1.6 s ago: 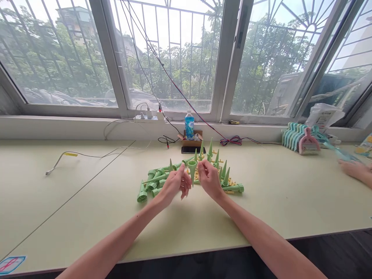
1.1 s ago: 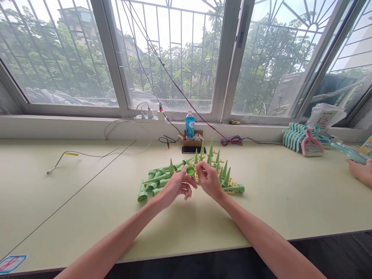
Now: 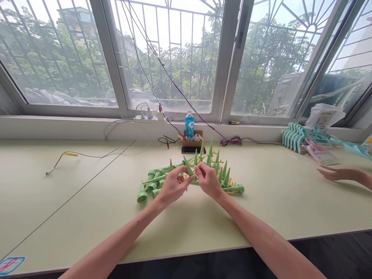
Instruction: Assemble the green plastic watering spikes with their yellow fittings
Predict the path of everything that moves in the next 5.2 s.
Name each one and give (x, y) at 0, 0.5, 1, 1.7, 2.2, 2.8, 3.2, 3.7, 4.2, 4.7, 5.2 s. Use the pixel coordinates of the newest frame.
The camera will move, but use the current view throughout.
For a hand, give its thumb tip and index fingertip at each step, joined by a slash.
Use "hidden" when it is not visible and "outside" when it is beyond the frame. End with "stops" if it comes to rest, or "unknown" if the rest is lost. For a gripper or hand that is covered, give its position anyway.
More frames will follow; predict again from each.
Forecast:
green plastic watering spike: (189, 168) (189, 170) (190, 172) (190, 172) (191, 176) (191, 177) (190, 175) (191, 170) (189, 171) (191, 173) (191, 168)
left hand: (195, 178)/(191, 177) (194, 176)/(193, 176) (193, 175)/(196, 172) (190, 166)/(189, 169) (190, 169)/(188, 169) (193, 175)/(191, 170) (194, 174)/(191, 168) (185, 163)/(187, 186) (187, 165)/(193, 185) (193, 172)/(191, 183) (196, 178)/(196, 176)

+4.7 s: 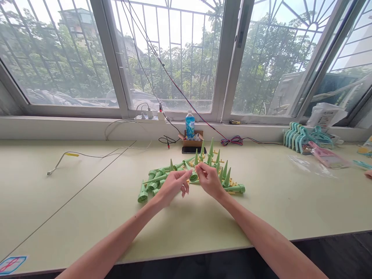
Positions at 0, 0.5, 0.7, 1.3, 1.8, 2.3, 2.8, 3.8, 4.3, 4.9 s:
left hand: (194, 172)/(191, 183) (196, 178)/(196, 176) (195, 177)/(196, 176) (192, 175)/(193, 168) (192, 167)/(191, 183) (195, 176)/(191, 175) (195, 177)/(189, 172) (194, 172)/(193, 180) (195, 177)/(196, 178) (195, 172)/(191, 179)

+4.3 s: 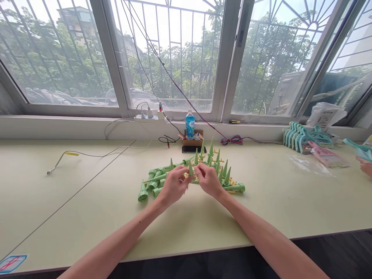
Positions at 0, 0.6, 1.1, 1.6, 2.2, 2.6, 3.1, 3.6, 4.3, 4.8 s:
green plastic watering spike: (191, 169) (193, 167) (192, 171) (194, 176) (191, 171) (192, 172) (191, 169) (193, 172) (193, 173) (195, 176)
left hand: (195, 176)/(196, 178) (195, 171)/(191, 178) (191, 166)/(194, 183) (197, 177)/(194, 178) (194, 176)/(192, 172) (190, 164)/(193, 178) (194, 173)/(191, 176) (194, 176)/(197, 174) (192, 166)/(191, 180) (196, 173)/(193, 176)

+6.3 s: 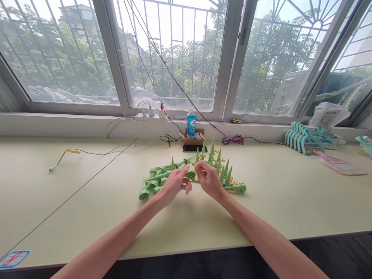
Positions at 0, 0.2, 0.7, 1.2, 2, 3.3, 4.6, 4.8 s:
green plastic watering spike: (191, 172) (192, 171) (190, 165) (192, 165) (190, 164) (191, 165) (189, 165) (187, 165)
left hand: (191, 165)/(192, 176) (192, 167)/(192, 175) (195, 169)/(194, 174) (196, 171)/(196, 172) (194, 173)/(194, 177) (191, 175)/(192, 181) (195, 172)/(190, 175) (193, 167)/(191, 171)
right hand: (196, 167)/(197, 173) (196, 167)/(197, 174) (196, 167)/(198, 174) (196, 166)/(198, 174) (190, 173)/(196, 178) stops

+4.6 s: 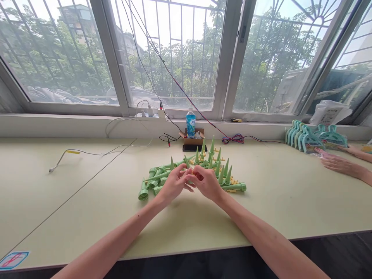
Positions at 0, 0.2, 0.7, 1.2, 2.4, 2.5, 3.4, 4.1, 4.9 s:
right hand: (187, 176)/(196, 181) (189, 174)/(195, 180) (192, 177)/(196, 183) (191, 176)/(196, 183) (191, 176)/(195, 182) (191, 175)/(194, 181) (198, 173)/(194, 173) (197, 173)/(193, 174) (198, 181)/(185, 178)

